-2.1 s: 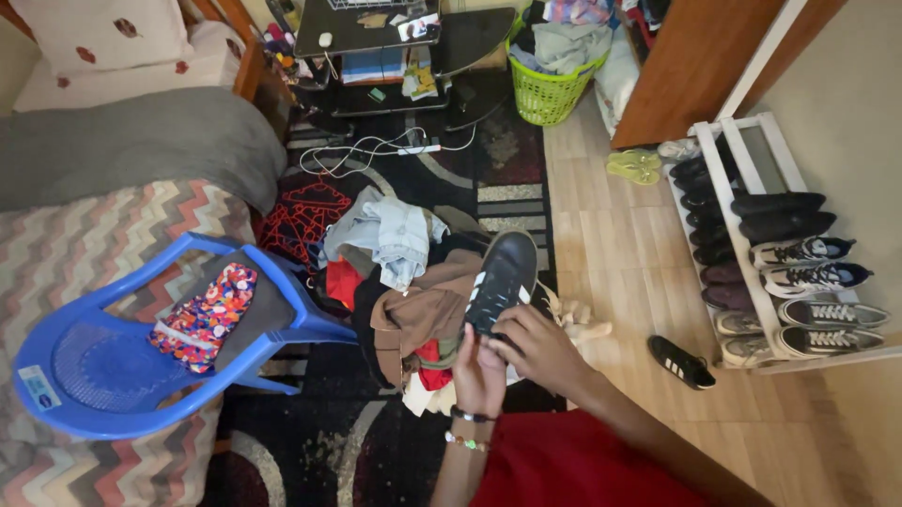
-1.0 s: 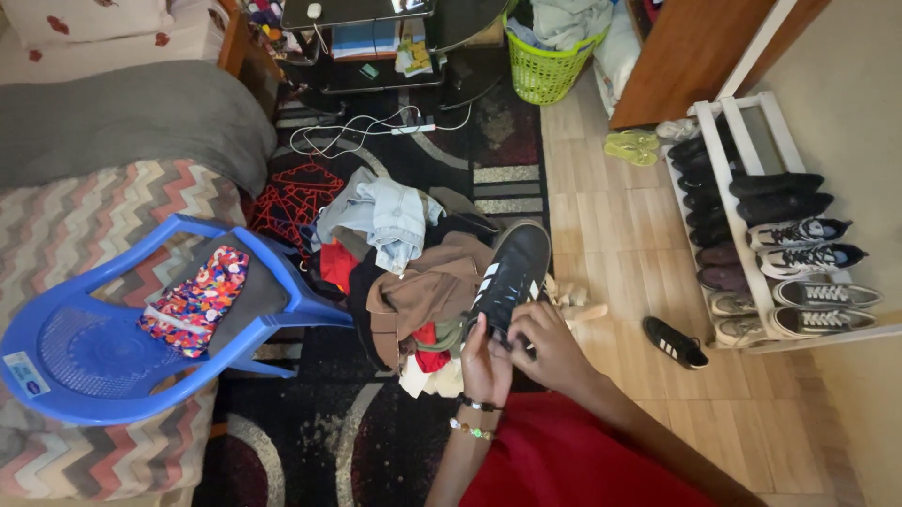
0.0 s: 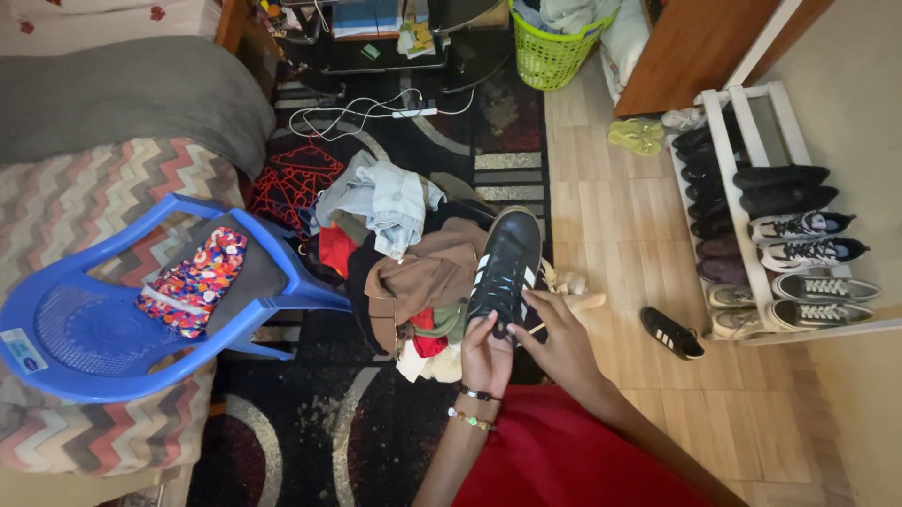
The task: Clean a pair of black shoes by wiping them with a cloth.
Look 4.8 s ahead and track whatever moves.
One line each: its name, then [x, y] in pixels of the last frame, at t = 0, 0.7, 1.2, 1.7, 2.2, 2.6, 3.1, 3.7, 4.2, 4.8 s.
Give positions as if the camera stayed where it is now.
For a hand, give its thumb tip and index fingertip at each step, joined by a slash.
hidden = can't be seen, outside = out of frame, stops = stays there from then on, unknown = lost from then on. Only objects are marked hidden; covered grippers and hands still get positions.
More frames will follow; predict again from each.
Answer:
black sneaker with white stripes: [505, 268] [500, 271] [498, 276] [501, 274] [505, 284] [512, 287] [512, 292] [517, 296] [528, 297] [515, 289]
left hand: [491, 313]/[493, 308] [486, 314]/[493, 310] [482, 312]/[501, 298] [476, 311]/[498, 296] [496, 321]/[509, 307] [512, 332]/[521, 325] [533, 353]/[532, 329] [523, 359]/[529, 336] [524, 366]/[530, 327] [517, 355]/[517, 313]
right hand: [514, 329]/[526, 289] [511, 329]/[516, 298] [514, 332]/[517, 301] [517, 327]/[522, 313] [518, 338]/[525, 335] [531, 336]/[531, 337] [517, 336]/[513, 317] [518, 341]/[521, 336] [527, 341]/[529, 325] [525, 351]/[539, 348]

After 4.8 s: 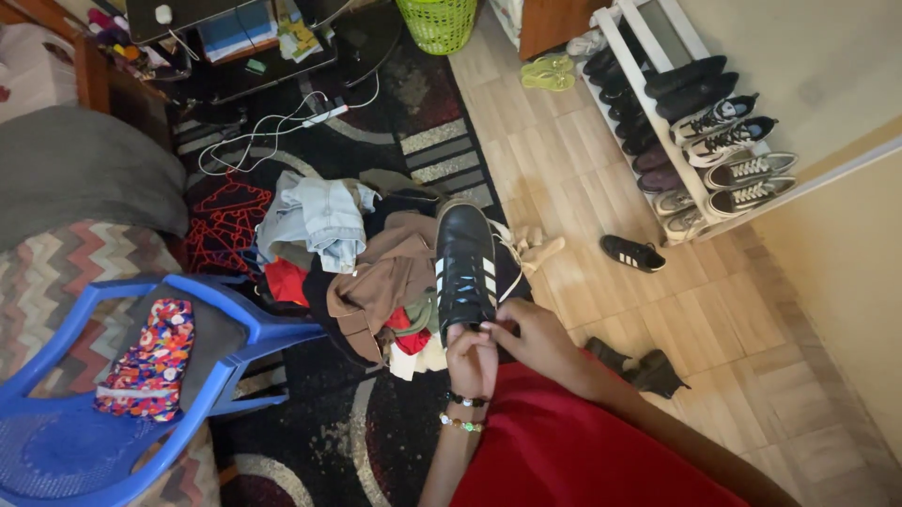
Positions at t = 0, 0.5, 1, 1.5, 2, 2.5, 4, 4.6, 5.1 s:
black sneaker with white stripes: [465, 270] [453, 273] [457, 268] [464, 272] [469, 273] [466, 274] [509, 278] [489, 288] [467, 296]
left hand: [482, 336]/[473, 294] [491, 330]/[481, 309] [468, 310]/[472, 296] [446, 306]/[467, 295] [455, 320]/[482, 319] [422, 322]/[460, 287] [477, 330]/[519, 336] [515, 323]/[525, 324] [513, 326]/[509, 314]
right hand: [489, 329]/[503, 322] [493, 326]/[495, 321] [494, 334]/[495, 338] [493, 373]/[498, 371] [499, 363]/[498, 360] [526, 316]/[522, 317] [495, 312]/[493, 300] [498, 321]/[499, 310] [494, 331]/[499, 319]

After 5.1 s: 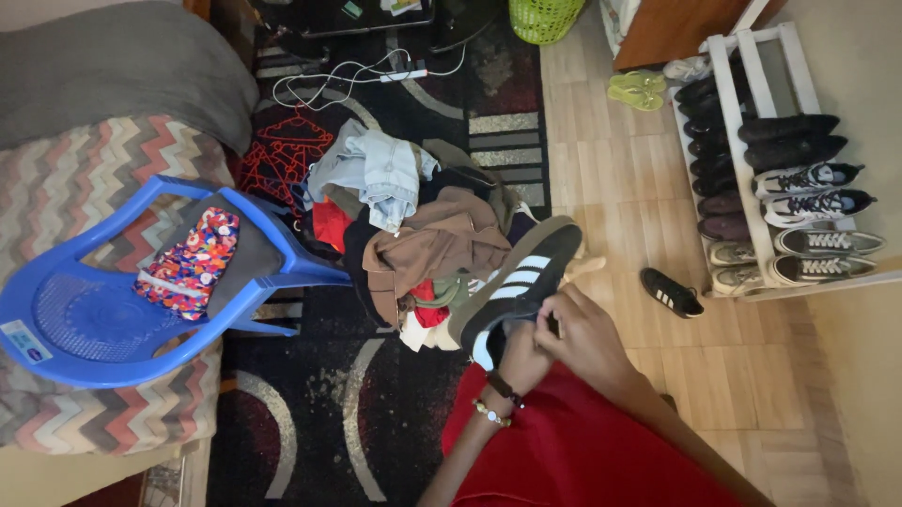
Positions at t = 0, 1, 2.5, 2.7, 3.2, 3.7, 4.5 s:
black sneaker with white stripes: [517, 284] [537, 280] [504, 259] [509, 260] [514, 267] [514, 275] [534, 291]
left hand: [555, 326]/[554, 312] [522, 332]/[537, 308] [458, 286]/[490, 266] [469, 286]/[498, 267] [472, 292]/[508, 279] [489, 293]/[514, 279] [552, 325]/[553, 302]
right hand: [540, 325]/[548, 315] [556, 346]/[550, 341] [530, 325]/[525, 323] [527, 334]/[520, 330] [515, 344]/[502, 333] [517, 329]/[535, 298] [547, 307]/[547, 282]

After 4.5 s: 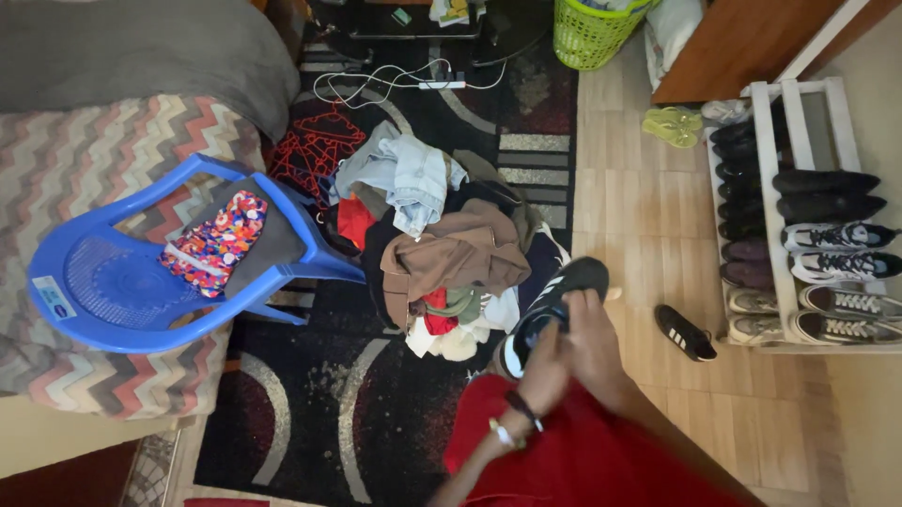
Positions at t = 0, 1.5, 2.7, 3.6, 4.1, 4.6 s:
left hand: [569, 345]/[571, 322] [558, 379]/[561, 364] [518, 340]/[510, 317] stops
right hand: [566, 327]/[568, 301] [570, 336]/[580, 304] [547, 366]/[547, 317] [562, 335]/[565, 324] [557, 337]/[559, 326] [555, 347]/[562, 340]

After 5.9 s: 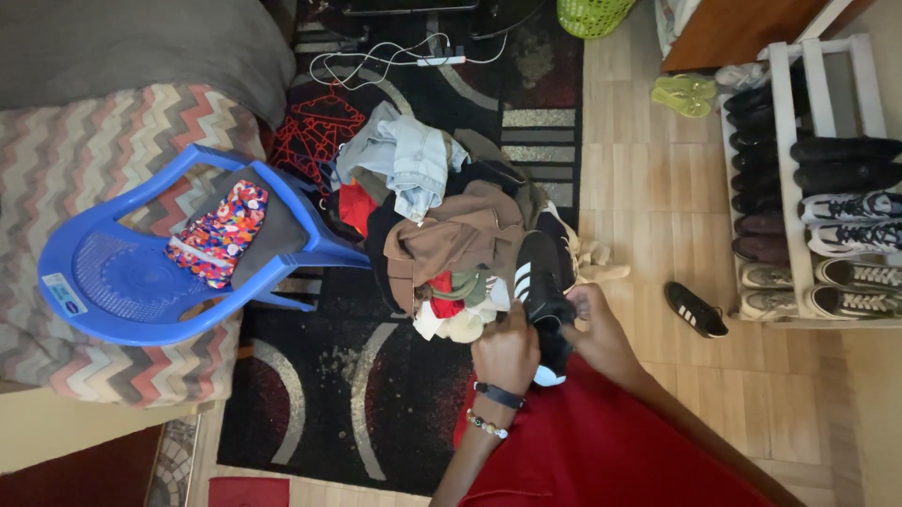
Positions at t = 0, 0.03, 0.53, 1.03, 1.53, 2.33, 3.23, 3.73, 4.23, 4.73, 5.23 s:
black sneaker with white stripes: [543, 300] [543, 300] [549, 302] [550, 304] [553, 307] [576, 308] [567, 307] [569, 313] [568, 314] [574, 315] [575, 317]
left hand: [527, 326]/[517, 303] [527, 327]/[518, 303] [533, 329]/[525, 303] [532, 328]/[523, 302] [535, 328]/[526, 304] [537, 331]/[529, 303] [538, 330]/[532, 310] [544, 335]/[540, 310] [543, 333]/[540, 310] [546, 341]/[545, 312] [547, 340]/[546, 313]
right hand: [561, 327]/[569, 301] [562, 327]/[571, 300] [567, 335]/[573, 295] [566, 360]/[556, 336] [563, 360]/[571, 352] [549, 412]/[565, 425] [562, 337]/[565, 326] [570, 323]/[567, 312] [574, 323]/[573, 311] [587, 319]/[593, 306] [578, 322]/[573, 310]

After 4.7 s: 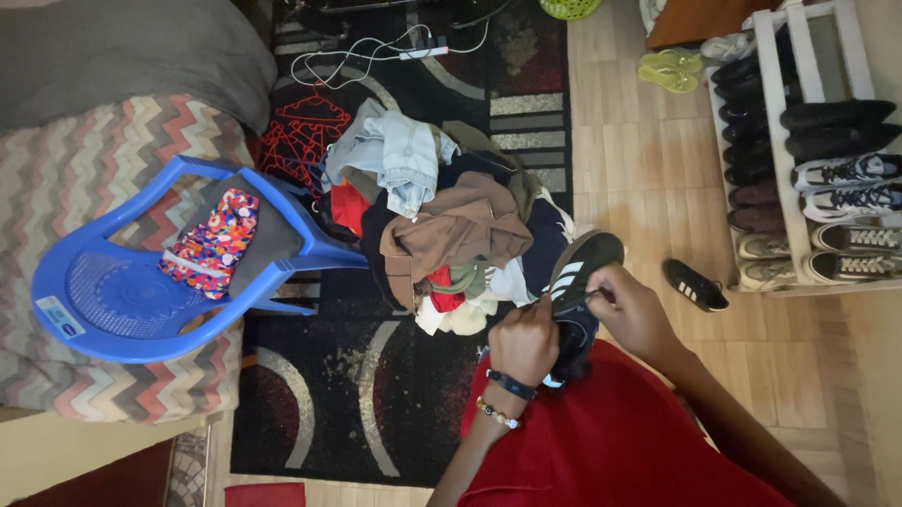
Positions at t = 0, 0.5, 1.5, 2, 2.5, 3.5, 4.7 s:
black sneaker with white stripes: [576, 296] [578, 299] [558, 291] [553, 291] [553, 294] [558, 298] [563, 296]
left hand: [548, 323]/[547, 295] [549, 322]/[548, 296] [530, 316]/[524, 292] [520, 314]/[514, 291] [522, 319]/[515, 294] [529, 321]/[522, 298] [533, 318]/[526, 293]
right hand: [589, 300]/[595, 286] [580, 304]/[575, 291] [595, 286]/[600, 276] [562, 341]/[574, 340] [577, 322]/[582, 321] [576, 326]/[580, 317] [573, 329]/[578, 314]

